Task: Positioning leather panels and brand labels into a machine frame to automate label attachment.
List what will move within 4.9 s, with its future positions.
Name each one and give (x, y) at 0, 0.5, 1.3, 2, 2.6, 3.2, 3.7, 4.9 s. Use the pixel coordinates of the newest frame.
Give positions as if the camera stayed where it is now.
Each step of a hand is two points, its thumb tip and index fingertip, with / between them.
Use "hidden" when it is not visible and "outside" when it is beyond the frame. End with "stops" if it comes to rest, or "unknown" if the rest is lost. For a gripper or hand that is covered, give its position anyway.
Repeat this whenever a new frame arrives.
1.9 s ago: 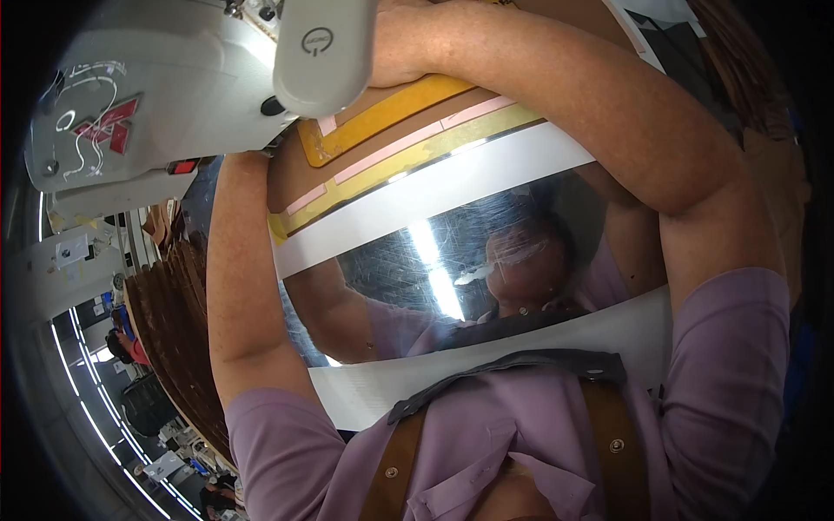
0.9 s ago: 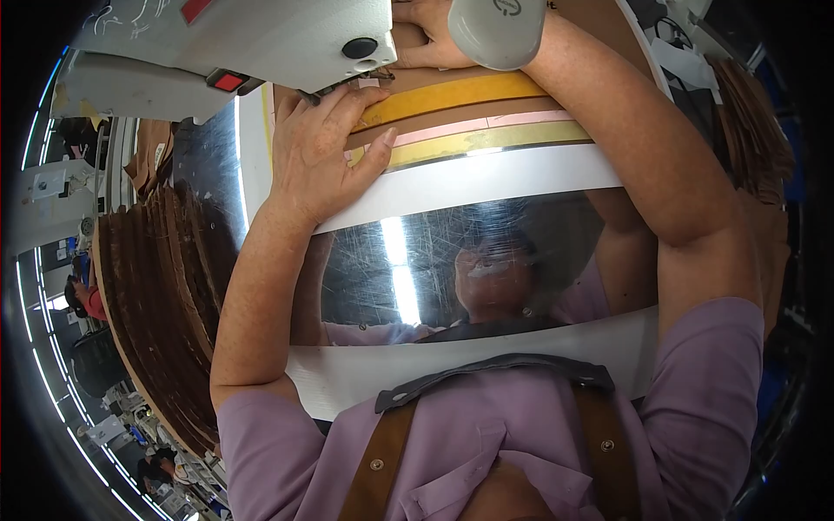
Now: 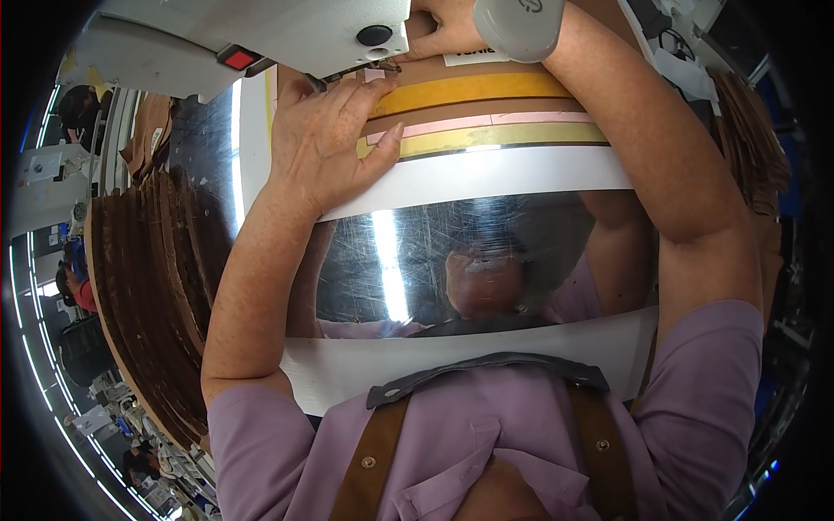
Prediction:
brown panel with pocket and white brand label: (437, 65) (439, 63) (449, 59) (448, 51) (457, 65) (474, 92) (484, 124) (482, 138)
left hand: (388, 126)/(389, 83) (452, 151)/(425, 83) (473, 143)/(428, 81) (468, 132)/(420, 72) (476, 173)/(434, 100) (480, 238)/(442, 149) (478, 289)/(450, 196) (437, 182)/(410, 105)
right hand: (422, 36)/(404, 17) (414, 34)/(397, 14) (425, 29)/(411, 7) (419, 24)/(410, 3) (422, 51)/(419, 26) (445, 89)/(421, 49) (448, 132)/(426, 87) (433, 162)/(421, 91)

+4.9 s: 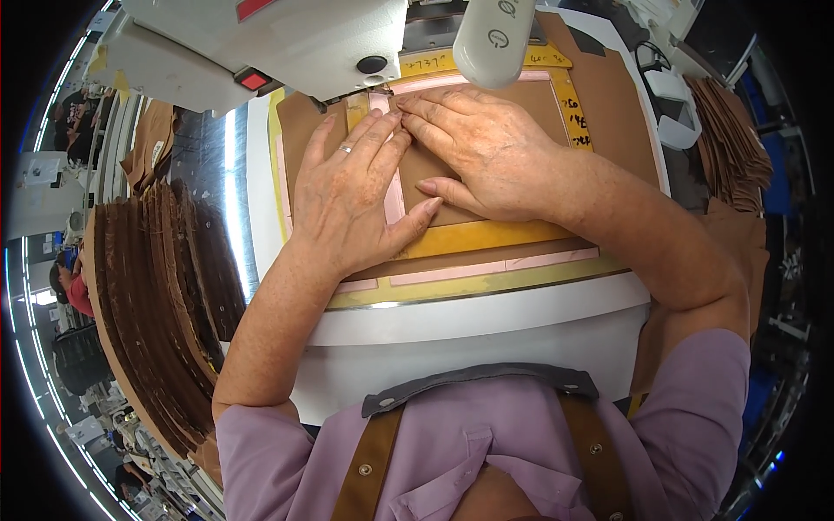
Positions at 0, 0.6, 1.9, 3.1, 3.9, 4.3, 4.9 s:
brown panel with pocket and white brand label: (469, 156) (470, 153) (475, 143) (468, 142) (456, 149) (434, 149) (425, 150)
left hand: (428, 198)/(403, 126) (430, 200)/(408, 122) (432, 190)/(412, 115) (437, 195)/(422, 123) (404, 196)/(395, 133) (372, 197)/(373, 137) (362, 189)/(362, 139)
right hand: (424, 180)/(414, 113) (442, 187)/(430, 114) (483, 188)/(487, 117) (482, 186)/(481, 115) (484, 185)/(477, 116) (464, 186)/(463, 119) (477, 178)/(481, 119)

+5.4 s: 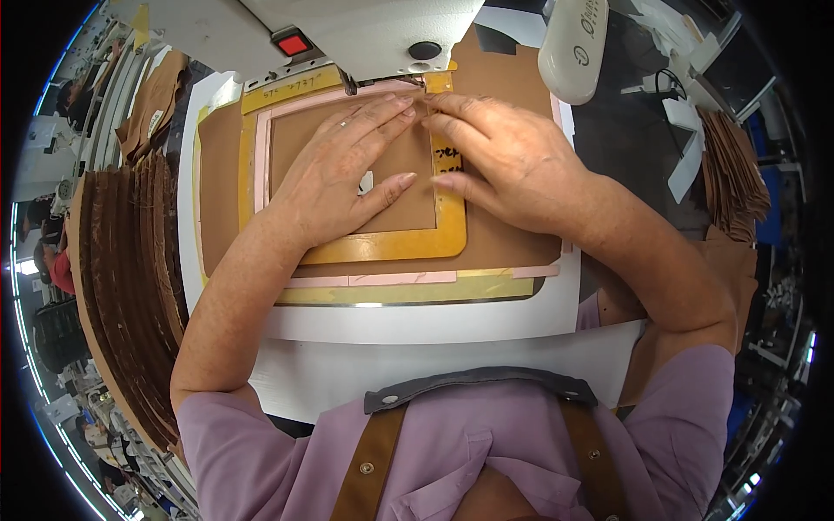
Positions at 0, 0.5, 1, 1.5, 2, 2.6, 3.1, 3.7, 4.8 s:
brown panel with pocket and white brand label: (358, 159) (350, 159) (336, 163) (326, 168) (326, 170) (319, 166) (314, 145) (303, 103) (305, 75)
right hand: (439, 178)/(438, 114) (474, 82)/(513, 70) (470, 74)/(501, 80) (434, 183)/(416, 166) (418, 262)/(406, 234) (410, 241)/(409, 232) (393, 214)/(395, 195) (391, 156)/(384, 126) (424, 110)/(428, 62)

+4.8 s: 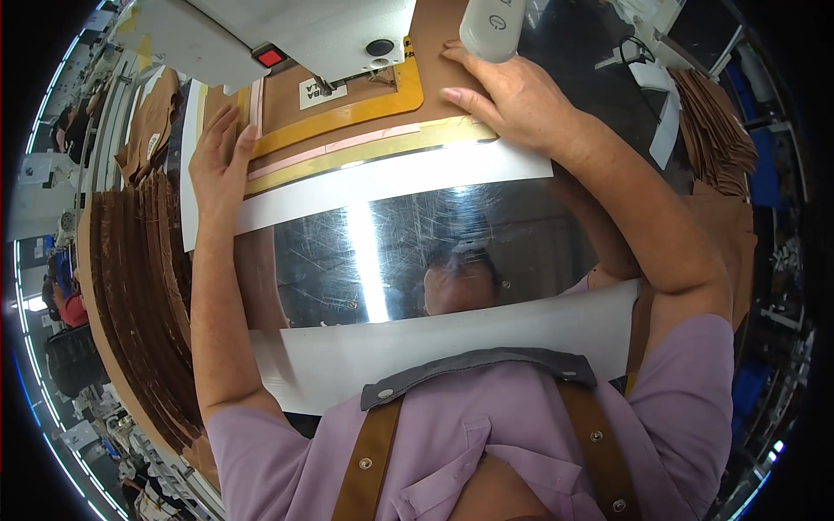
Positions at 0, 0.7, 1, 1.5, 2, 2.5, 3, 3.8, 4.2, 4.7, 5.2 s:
brown panel with pocket and white brand label: (339, 72) (430, 54) (470, 50) (669, 263) (699, 289) (717, 298) stops
left hand: (261, 130)/(243, 107) (303, 156)/(282, 122) (329, 140)/(313, 113) (415, 278)/(380, 288) (602, 414)/(629, 404) (444, 284)/(442, 262) (488, 146)/(478, 143) (448, 202)/(407, 116) (449, 182)/(395, 106) (452, 173)/(390, 101) (476, 165)/(412, 86)
right hand: (449, 97)/(446, 56) (538, 81)/(566, 45) (554, 77)/(567, 55) (684, 100)/(672, 94) (781, 311)/(787, 305) (663, 156)/(664, 150) (528, 167)/(533, 158) (485, 169)/(489, 102) (484, 157)/(493, 91) (486, 141)/(512, 88) (522, 118)/(535, 75)

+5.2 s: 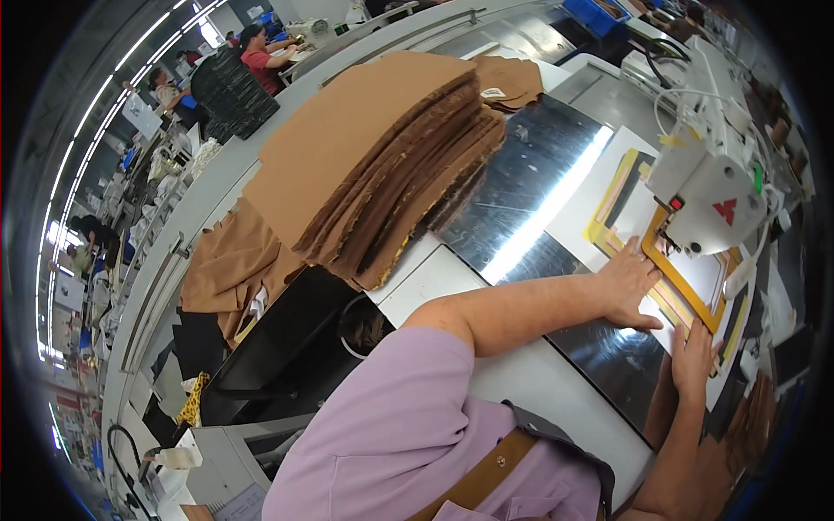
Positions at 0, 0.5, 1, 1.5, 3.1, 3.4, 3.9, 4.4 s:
left hand: (656, 327)/(662, 262) (659, 324)/(662, 259) (660, 318)/(659, 258) (644, 305)/(646, 257) (637, 303)/(650, 266) (635, 297)/(652, 266) (631, 297)/(648, 275) (631, 280)/(635, 262)
right hand: (680, 328)/(702, 312) (683, 321)/(699, 313) (691, 328)/(712, 327) (687, 322)/(712, 315) (662, 322)/(692, 312) (661, 320)/(691, 309) (663, 323)/(692, 312) (658, 322)/(688, 305)

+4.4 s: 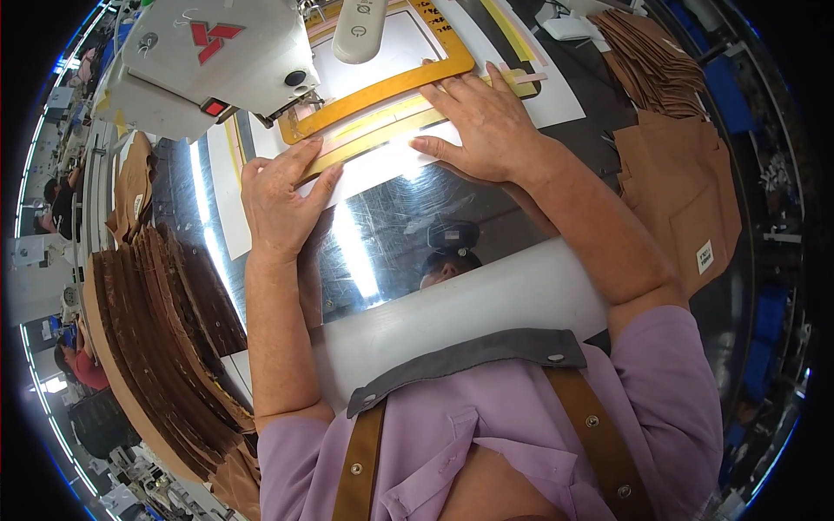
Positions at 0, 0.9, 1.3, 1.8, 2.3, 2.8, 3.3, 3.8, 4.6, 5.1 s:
plain brown leather panel: (113, 371) (113, 371) (113, 371) (113, 371) (113, 371) (113, 371) (113, 371) (121, 397) (219, 370) (408, 317)
left hand: (335, 168)/(321, 150) (399, 174)/(366, 119) (377, 181)/(347, 122) (394, 183)/(339, 122) (397, 182)/(340, 122) (396, 159)/(338, 112) (218, 176)/(193, 174) (112, 305)/(107, 308) (389, 360)/(391, 339) (440, 198)/(430, 161)
right hand: (413, 146)/(428, 86) (412, 138)/(425, 85) (414, 133)/(425, 83) (418, 121)/(443, 74) (425, 114)/(455, 76) (440, 103)/(475, 73) (459, 71)/(499, 31) (475, 67)/(492, 40) (463, 59)/(402, 111) (482, 189)/(478, 166)

